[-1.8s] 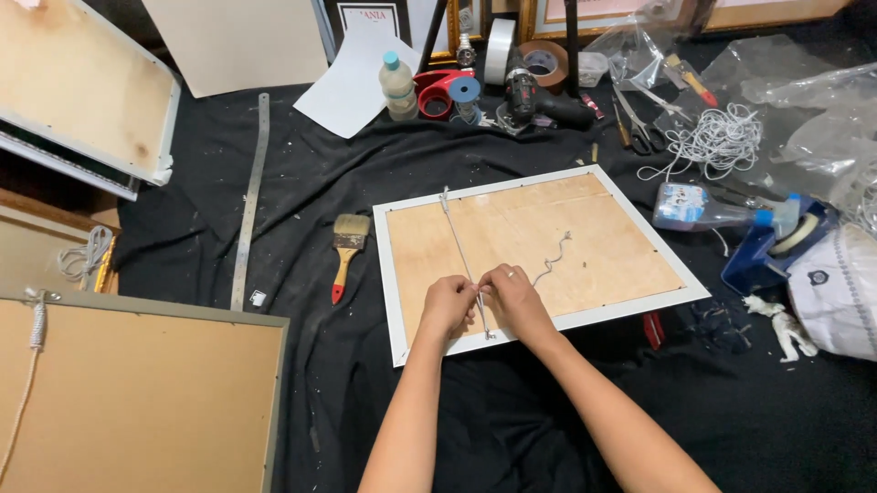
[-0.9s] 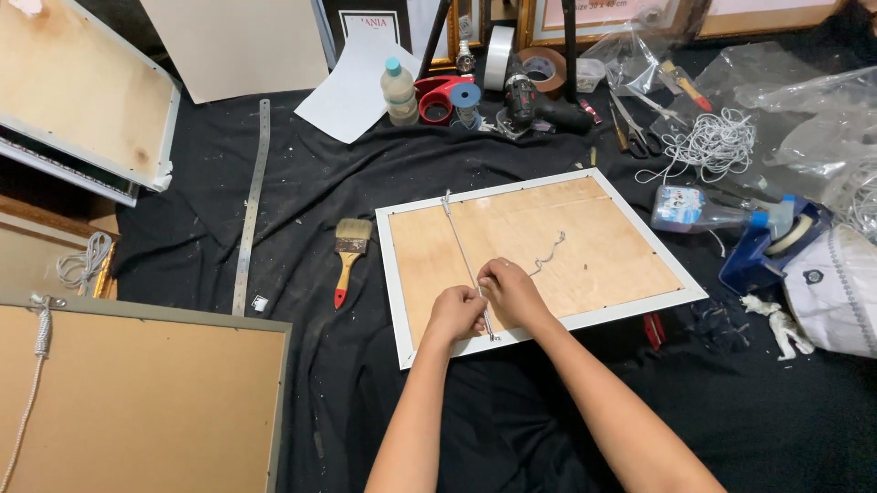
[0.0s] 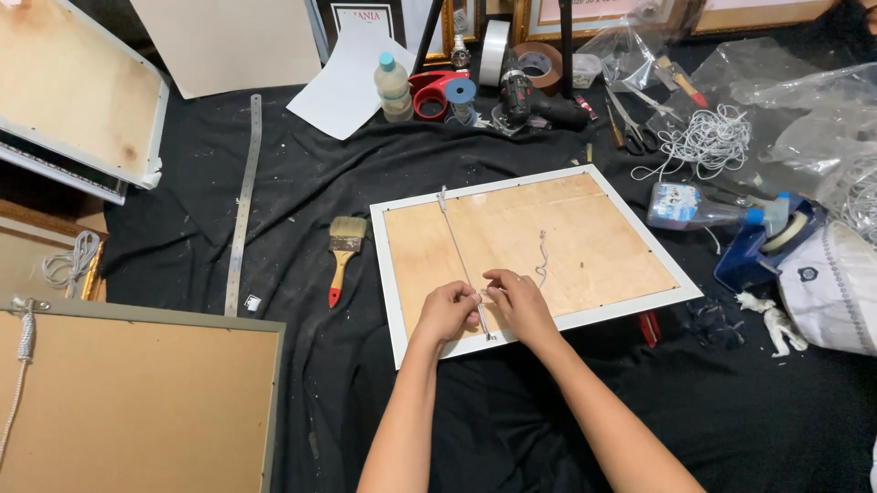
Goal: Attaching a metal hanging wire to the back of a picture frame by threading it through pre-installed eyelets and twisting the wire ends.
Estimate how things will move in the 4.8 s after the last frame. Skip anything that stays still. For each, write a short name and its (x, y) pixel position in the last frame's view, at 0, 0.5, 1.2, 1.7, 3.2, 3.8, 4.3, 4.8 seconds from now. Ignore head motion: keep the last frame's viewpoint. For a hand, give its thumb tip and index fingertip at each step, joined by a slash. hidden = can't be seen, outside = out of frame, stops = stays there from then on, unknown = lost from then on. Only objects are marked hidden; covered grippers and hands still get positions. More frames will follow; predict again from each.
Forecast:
right hand: (490, 292)/(486, 282) (486, 309)/(487, 307) (482, 313)/(480, 308) (472, 314)/(479, 312) (473, 320)/(485, 310) (491, 295)/(484, 298) (505, 274)/(510, 288) (536, 287)/(537, 288)

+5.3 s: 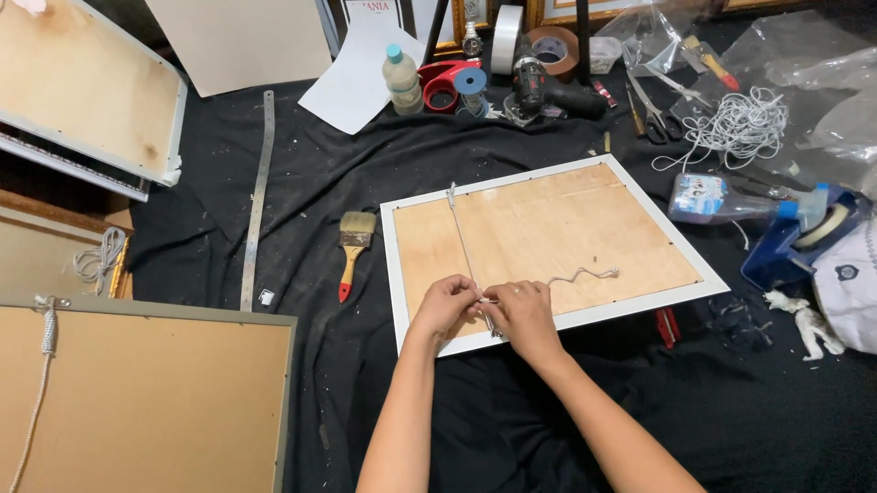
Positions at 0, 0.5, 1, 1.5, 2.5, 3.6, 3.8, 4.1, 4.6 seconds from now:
right hand: (482, 306)/(486, 296) (486, 294)/(488, 293) (492, 300)/(494, 298) (490, 296)/(493, 296) (474, 308)/(487, 313) (487, 301)/(496, 310) (488, 297)/(497, 306) (499, 280)/(497, 288) (507, 270)/(506, 286)

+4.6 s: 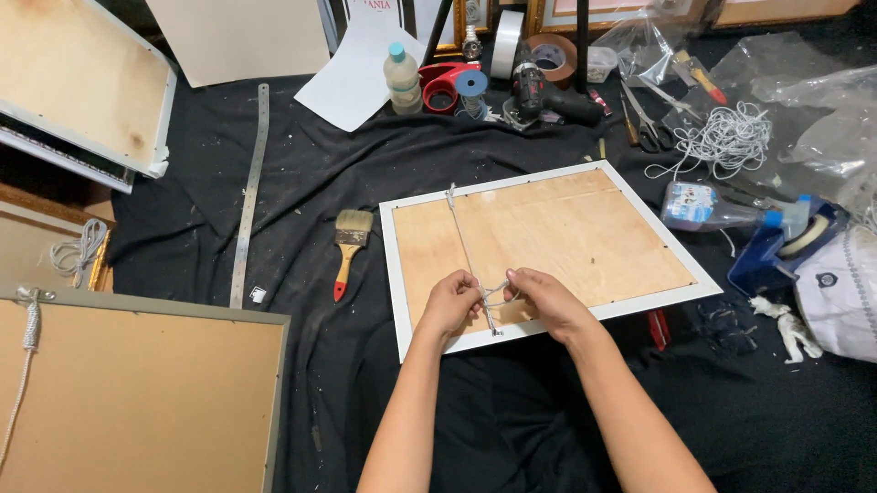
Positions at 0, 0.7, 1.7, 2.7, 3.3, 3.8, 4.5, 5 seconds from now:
right hand: (510, 271)/(508, 287) (524, 279)/(527, 266) (490, 298)/(497, 301) (493, 302)/(485, 301) (485, 310)/(491, 308) (489, 302)/(494, 295) (483, 314)/(484, 311) (521, 279)/(517, 281)

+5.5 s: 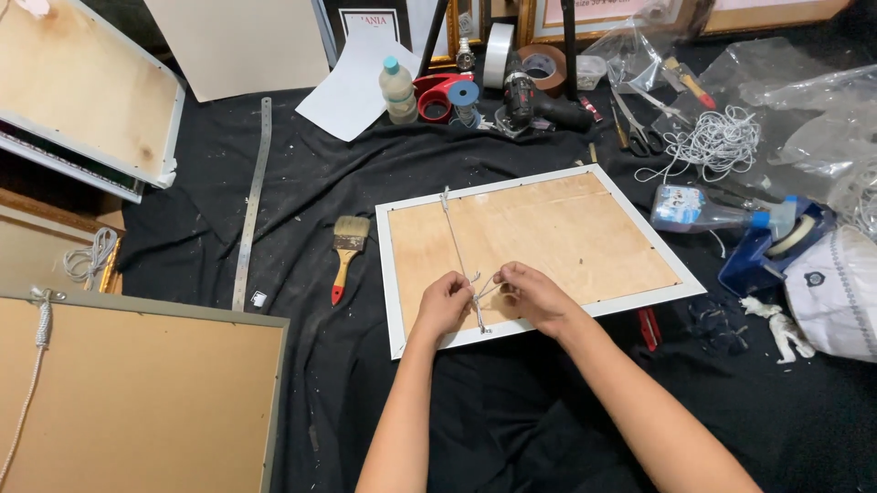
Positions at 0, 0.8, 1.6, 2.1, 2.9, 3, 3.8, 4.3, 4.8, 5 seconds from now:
white picture frame with plywood back: (528, 255) (527, 251) (527, 252) (527, 252) (524, 252) (521, 251) (513, 251) stops
left hand: (469, 291)/(470, 293) (465, 292)/(467, 294) (470, 292)/(472, 296) (471, 291)/(472, 294) (470, 293)/(472, 292) (469, 294)/(471, 293) (476, 295)/(478, 295) (464, 313)/(457, 312) (477, 327)/(468, 338) (463, 296)/(464, 299)
right hand: (502, 268)/(500, 271) (527, 269)/(531, 256) (481, 298)/(483, 296) (481, 307)/(484, 304) (484, 304)/(476, 304) (484, 306)/(476, 305) (481, 311)/(478, 309) (481, 313)/(474, 309) (467, 307)/(470, 307) (469, 304)/(473, 303)

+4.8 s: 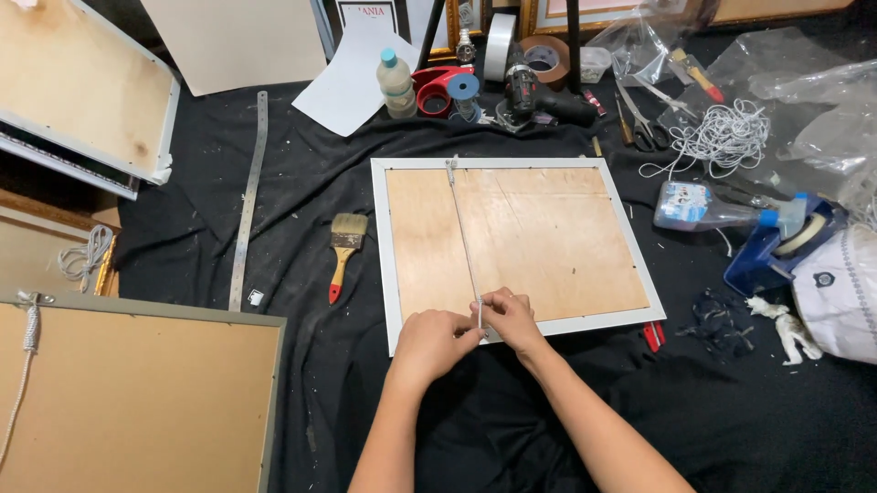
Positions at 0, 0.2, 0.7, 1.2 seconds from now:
left hand: (479, 331)/(470, 340) (464, 298)/(466, 301) (472, 304)/(463, 326) (473, 295)/(472, 305)

